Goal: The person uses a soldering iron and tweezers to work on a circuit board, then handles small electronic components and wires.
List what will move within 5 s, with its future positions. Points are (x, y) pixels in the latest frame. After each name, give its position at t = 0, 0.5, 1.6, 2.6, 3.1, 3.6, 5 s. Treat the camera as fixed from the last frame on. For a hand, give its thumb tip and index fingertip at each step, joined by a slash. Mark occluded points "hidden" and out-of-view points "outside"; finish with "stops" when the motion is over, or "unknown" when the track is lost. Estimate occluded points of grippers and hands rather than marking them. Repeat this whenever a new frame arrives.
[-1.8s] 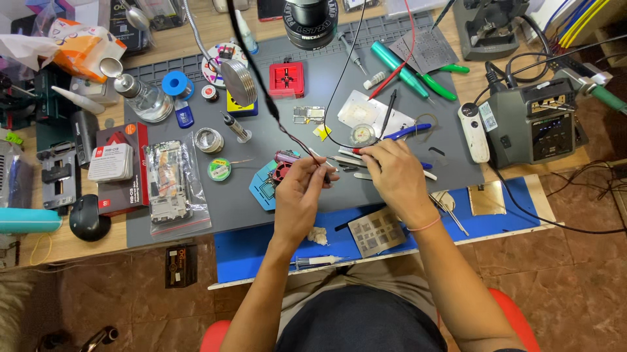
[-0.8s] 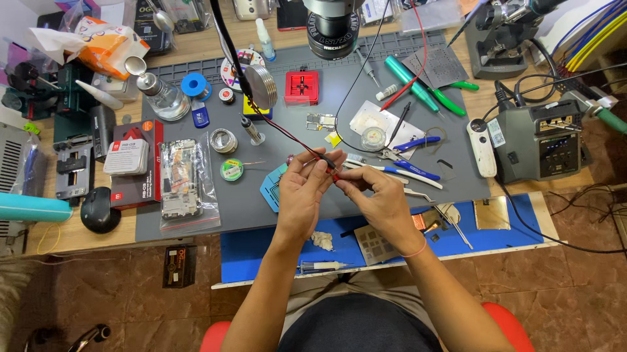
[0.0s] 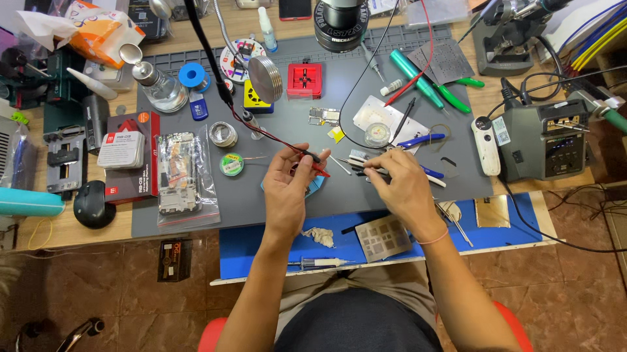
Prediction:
red and black cable with alligator clips: (312, 161) (316, 163) (257, 159) (331, 114) stops
light blue circuit board holder: (289, 182) (289, 182) (289, 182) (281, 183) (275, 181) stops
left hand: (309, 159)/(308, 147) (321, 163)/(321, 152) (269, 154)/(267, 140) (258, 179)/(269, 164) (259, 183)/(268, 167) (287, 191)/(277, 164) (297, 201)/(283, 168)
right hand: (366, 170)/(366, 165) (358, 172)/(355, 165) (329, 165)/(324, 158) (293, 183)/(300, 153) (292, 186)/(300, 150) (295, 179)/(305, 143) (288, 190)/(291, 151)

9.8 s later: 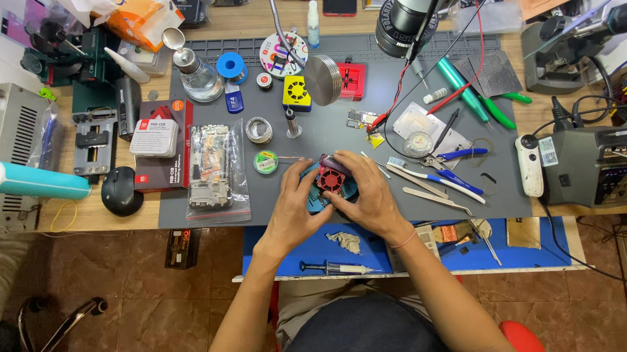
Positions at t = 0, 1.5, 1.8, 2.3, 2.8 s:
small red cooling fan with pink battery: (331, 177) (353, 153) stops
small dark circuit board: (323, 195) (325, 187) (330, 188) (327, 187) (328, 182)
left hand: (331, 204)/(320, 171) (325, 205)/(311, 160) (320, 203)/(320, 170) (314, 189)/(323, 169) (311, 188)/(322, 170)
right hand: (325, 193)/(333, 155) (329, 205)/(334, 164) (328, 205)/(338, 168) (321, 206)/(341, 165) (320, 205)/(342, 167)

